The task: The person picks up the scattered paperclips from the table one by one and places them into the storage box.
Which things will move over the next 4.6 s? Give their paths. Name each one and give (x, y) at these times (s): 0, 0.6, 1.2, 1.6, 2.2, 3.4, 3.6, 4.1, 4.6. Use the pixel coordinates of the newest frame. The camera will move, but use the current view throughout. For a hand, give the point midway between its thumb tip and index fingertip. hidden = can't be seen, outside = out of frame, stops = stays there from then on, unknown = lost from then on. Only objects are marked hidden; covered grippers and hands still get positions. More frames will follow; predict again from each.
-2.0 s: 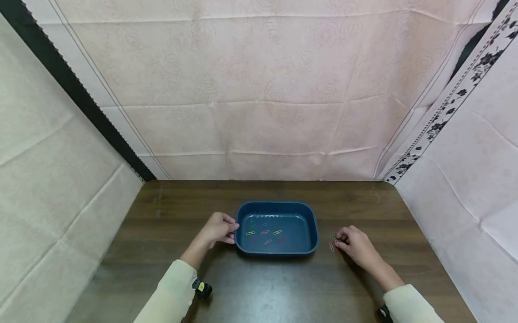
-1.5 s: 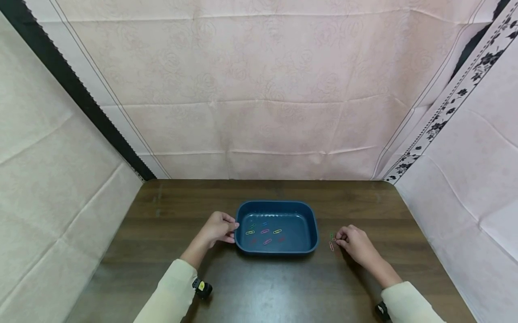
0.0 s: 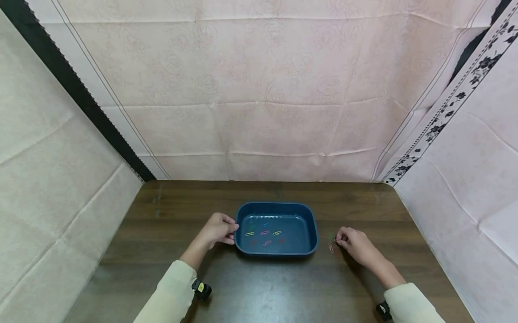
pink paperclip: (334, 240) (331, 231) (322, 219) (312, 214) (294, 213) (276, 222) stops
right hand: (336, 242) (332, 232) (322, 221) (311, 215) (292, 213) (274, 223) (274, 223) stops

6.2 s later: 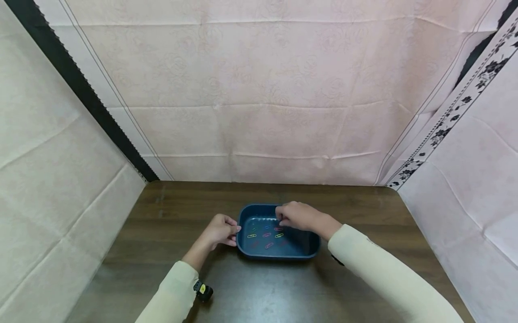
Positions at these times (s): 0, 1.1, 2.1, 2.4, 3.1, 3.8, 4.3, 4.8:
right hand: (277, 223) (305, 213) (333, 225) (334, 233) (332, 242) stops

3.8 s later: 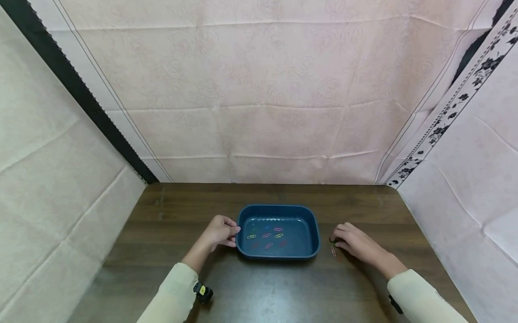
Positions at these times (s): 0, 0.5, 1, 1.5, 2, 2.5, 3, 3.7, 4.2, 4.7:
green paperclip: (333, 241) (333, 242) (333, 242) (333, 239) (334, 232) (328, 225) (316, 224) (300, 226) (295, 231) (294, 235)
right hand: (332, 243) (333, 244) (333, 243) (335, 240) (335, 231) (328, 225) (316, 223) (299, 226) (295, 231) (293, 235)

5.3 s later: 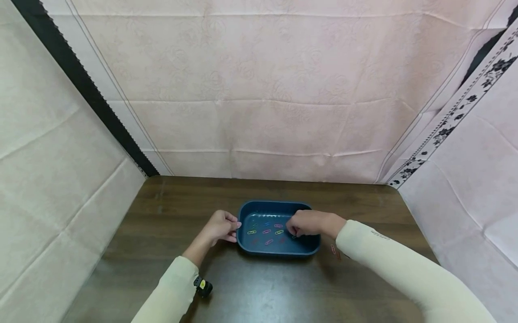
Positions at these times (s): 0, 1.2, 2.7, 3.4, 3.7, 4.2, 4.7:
right hand: (292, 237) (293, 236) (320, 222) (328, 239) (327, 246) (330, 248) (332, 248)

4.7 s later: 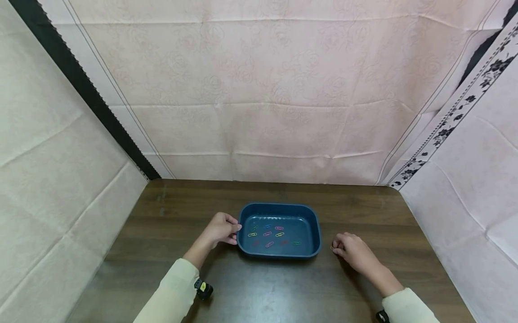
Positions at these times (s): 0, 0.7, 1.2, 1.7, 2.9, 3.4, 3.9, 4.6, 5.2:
pink paperclip: (333, 249) (332, 249) (332, 249) (333, 244) (326, 225) (314, 222) (305, 223) (295, 227) (293, 230)
right hand: (333, 249) (332, 249) (332, 250) (333, 244) (325, 225) (313, 223) (305, 224) (295, 228) (291, 229)

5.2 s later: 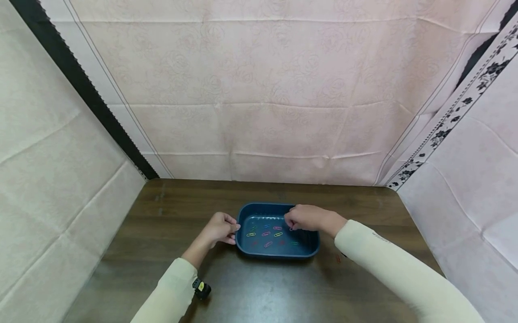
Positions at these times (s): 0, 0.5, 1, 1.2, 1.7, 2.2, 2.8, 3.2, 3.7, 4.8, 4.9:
right hand: (290, 229) (289, 231) (288, 233) (287, 233) (287, 234) (289, 233) (287, 227) (296, 226) (308, 228) (332, 248) (332, 249)

